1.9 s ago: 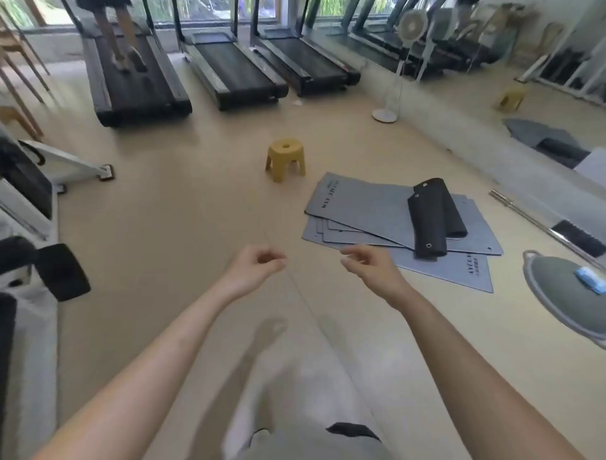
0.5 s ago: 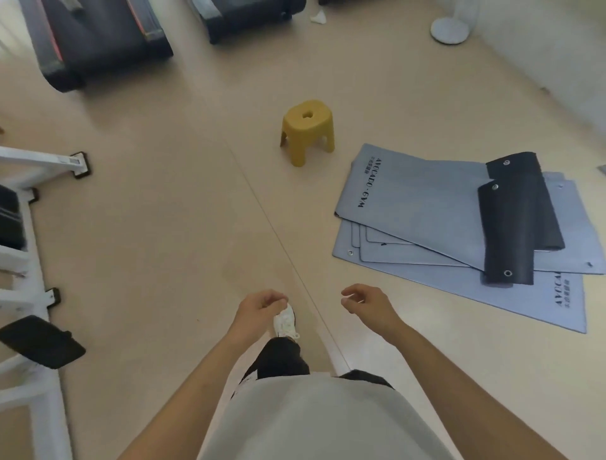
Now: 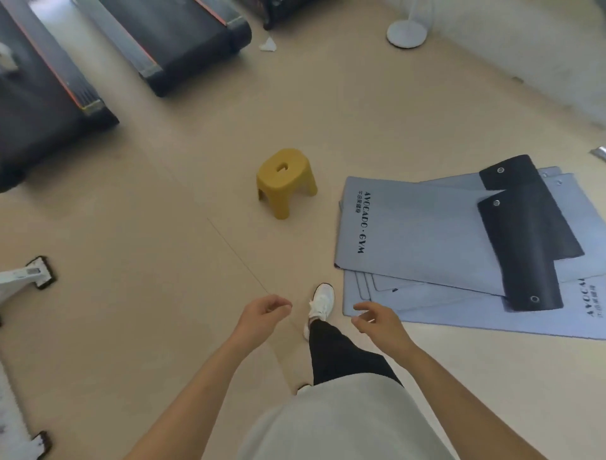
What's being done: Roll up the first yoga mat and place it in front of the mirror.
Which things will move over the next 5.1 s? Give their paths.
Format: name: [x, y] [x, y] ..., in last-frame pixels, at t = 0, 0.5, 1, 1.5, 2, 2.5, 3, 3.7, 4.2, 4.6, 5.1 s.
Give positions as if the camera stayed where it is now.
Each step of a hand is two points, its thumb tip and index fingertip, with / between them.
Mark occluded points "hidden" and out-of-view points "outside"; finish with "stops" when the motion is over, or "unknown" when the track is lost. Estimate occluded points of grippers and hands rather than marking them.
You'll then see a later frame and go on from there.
grey and black yoga mat: [443, 241] [443, 241] [443, 241] [443, 241] [443, 241] [391, 237] [426, 239] [418, 216] [406, 224] [401, 228] [388, 226]
left hand: [288, 310]/[292, 311] [323, 167]/[326, 170] [358, 107]/[356, 112] [380, 121]/[375, 123] [359, 178]/[363, 180] [342, 207]/[358, 211] [364, 200]/[363, 195] [365, 157]/[367, 153] [369, 176]/[375, 178] [344, 187]/[368, 191] [339, 191]/[357, 199]
right hand: [352, 318]/[352, 307] [377, 186]/[378, 184] [388, 148]/[392, 150] [390, 152]/[393, 157] [358, 186]/[365, 196] [336, 215]/[352, 223] [355, 214]/[356, 220] [357, 173]/[351, 184] [361, 190]/[355, 196] [363, 202]/[360, 212] [337, 201]/[353, 212]

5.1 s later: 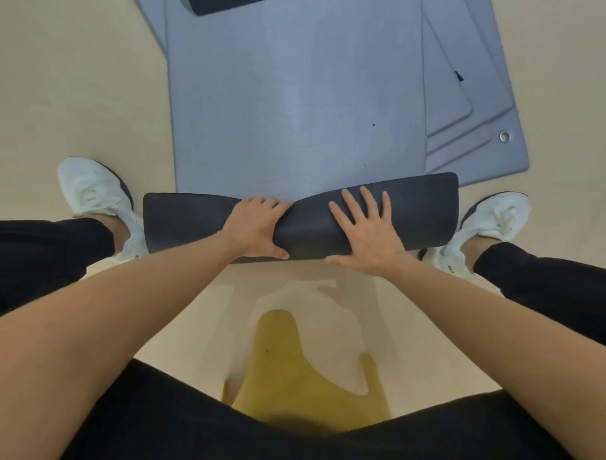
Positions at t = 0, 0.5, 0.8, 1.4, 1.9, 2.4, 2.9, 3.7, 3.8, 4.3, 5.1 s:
grey and black yoga mat: [298, 128] [311, 143] [317, 133] [314, 124] [307, 104] [310, 74] [305, 58] [301, 98] [300, 130] [300, 158] [291, 127]
left hand: [290, 258]/[290, 205] [291, 260]/[287, 224] [295, 258]/[287, 209] [302, 219]/[298, 171] [297, 203]/[291, 163] [300, 181]/[295, 135] [305, 117]/[304, 90] [295, 197]/[278, 164] [293, 226]/[275, 194] [291, 274]/[293, 218] [292, 209]/[289, 167]
right hand: [326, 256]/[336, 203] [330, 252]/[349, 236] [329, 227]/[354, 221] [332, 225]/[345, 186] [331, 219]/[340, 175] [331, 149]/[333, 124] [338, 145]/[356, 96] [325, 191]/[345, 173] [323, 219]/[342, 200] [321, 234]/[335, 221] [326, 239]/[327, 186]

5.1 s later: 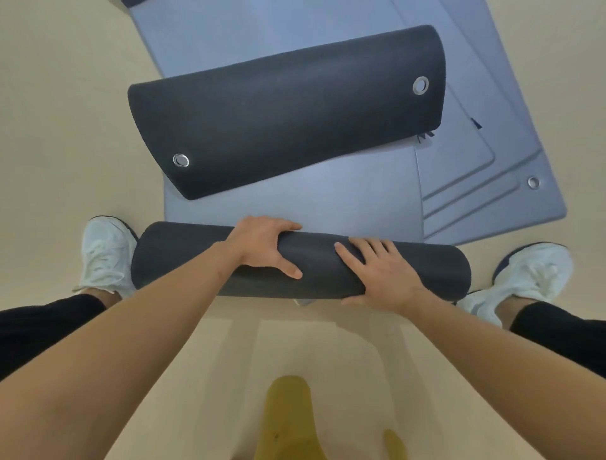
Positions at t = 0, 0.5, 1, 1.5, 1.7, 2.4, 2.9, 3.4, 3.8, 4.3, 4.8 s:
grey and black yoga mat: [298, 204] [298, 190] [299, 175] [302, 168] [299, 202] [290, 260] [287, 254] [285, 246] [281, 240] [285, 246] [287, 238]
left hand: [303, 272]/[301, 225] [295, 261]/[292, 218] [306, 235]/[302, 185] [311, 219]/[309, 166] [307, 254]/[305, 205] [309, 324]/[309, 260] [309, 327]/[303, 266] [310, 325]/[306, 261] [308, 319]/[305, 259] [310, 307]/[307, 252] [311, 287]/[302, 243]
right hand: [341, 302]/[341, 244] [346, 238]/[353, 194] [346, 231]/[367, 187] [350, 227]/[354, 173] [349, 262]/[350, 211] [422, 190]/[445, 183] [418, 149]/[420, 161] [353, 144]/[355, 100] [344, 100]/[355, 50] [326, 248]/[334, 219] [324, 325]/[325, 256]

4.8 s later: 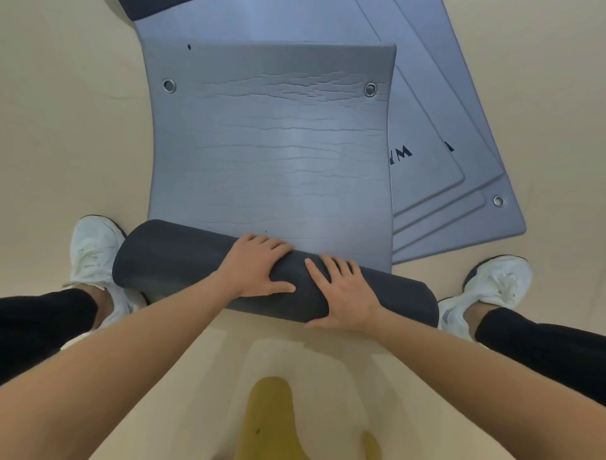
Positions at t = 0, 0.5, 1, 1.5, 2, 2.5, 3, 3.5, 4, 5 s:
grey and black yoga mat: [275, 242] [279, 223] [285, 189] [296, 164] [301, 162] [298, 261] [292, 239] [294, 202] [288, 181] [248, 153]
left hand: [296, 288]/[289, 247] [294, 285]/[287, 233] [307, 203]/[297, 173] [297, 201]/[288, 141] [286, 200]/[293, 144] [295, 303]/[292, 244] [302, 293]/[314, 240] [317, 212]/[311, 171] [324, 204]/[326, 155] [336, 151]/[294, 104]
right hand: [306, 325]/[309, 260] [315, 262]/[319, 215] [322, 253]/[340, 201] [340, 187]/[359, 160] [343, 213]/[355, 159] [361, 299]/[354, 242] [371, 237]/[389, 197] [343, 232]/[355, 191] [413, 194]/[463, 176] [395, 169]/[443, 112]

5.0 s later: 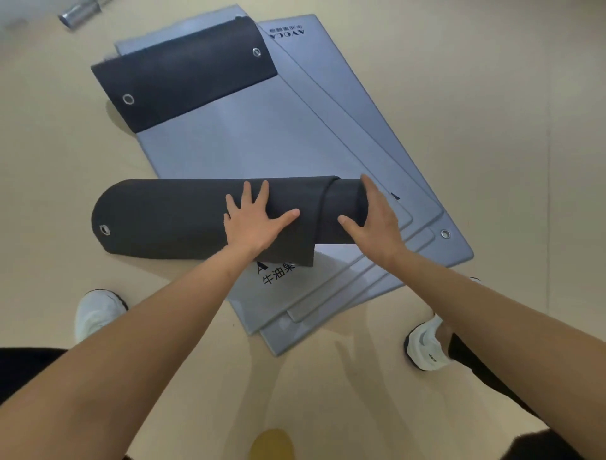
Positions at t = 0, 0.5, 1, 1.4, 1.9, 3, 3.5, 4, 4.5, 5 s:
grey and black yoga mat: [232, 218] [101, 240] [43, 254] [31, 253] outside outside outside outside hidden hidden
left hand: [297, 209]/[263, 180] [225, 231]/[146, 195] [84, 245]/[61, 199] [42, 258]/[24, 205] outside outside outside outside unknown
right hand: [340, 216]/[364, 175] [198, 186]/[195, 158] [156, 230]/[155, 189] [155, 256]/[124, 200] [94, 224]/[84, 167] [16, 151]/[31, 122] [54, 109]/[77, 99] outside unknown

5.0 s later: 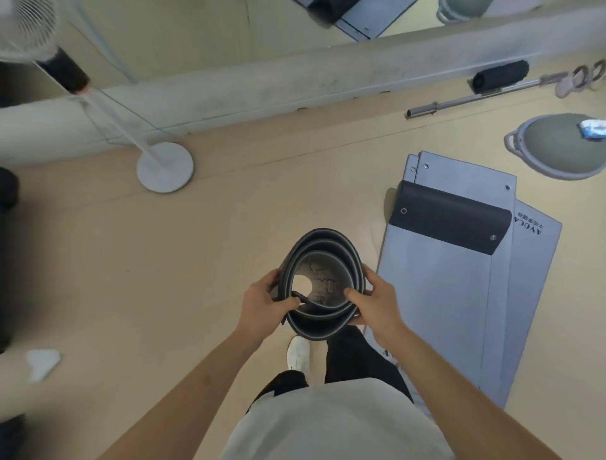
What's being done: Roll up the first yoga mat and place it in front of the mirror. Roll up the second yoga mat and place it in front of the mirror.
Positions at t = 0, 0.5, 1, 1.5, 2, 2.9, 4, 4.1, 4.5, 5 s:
grey and black yoga mat: [320, 283] [271, 176] [228, 119] [204, 97] [193, 92] [189, 101] [189, 101] [189, 101] hidden hidden
left hand: [296, 303]/[291, 275] [250, 159]/[239, 138] [176, 84]/[171, 73] [151, 55]/[148, 51] [146, 54]/[146, 52] [139, 58]/[138, 56] [278, 162]/[283, 163] [303, 187]/[308, 188] [369, 298]/[370, 303] [457, 382]/[457, 385]
right hand: [343, 293]/[352, 263] [292, 138]/[294, 111] [211, 61]/[206, 33] [185, 44]/[192, 34] [182, 55]/[188, 48] [196, 58]/[199, 59] [322, 211]/[326, 208] [338, 247]/[342, 245] [356, 363]/[362, 362] outside

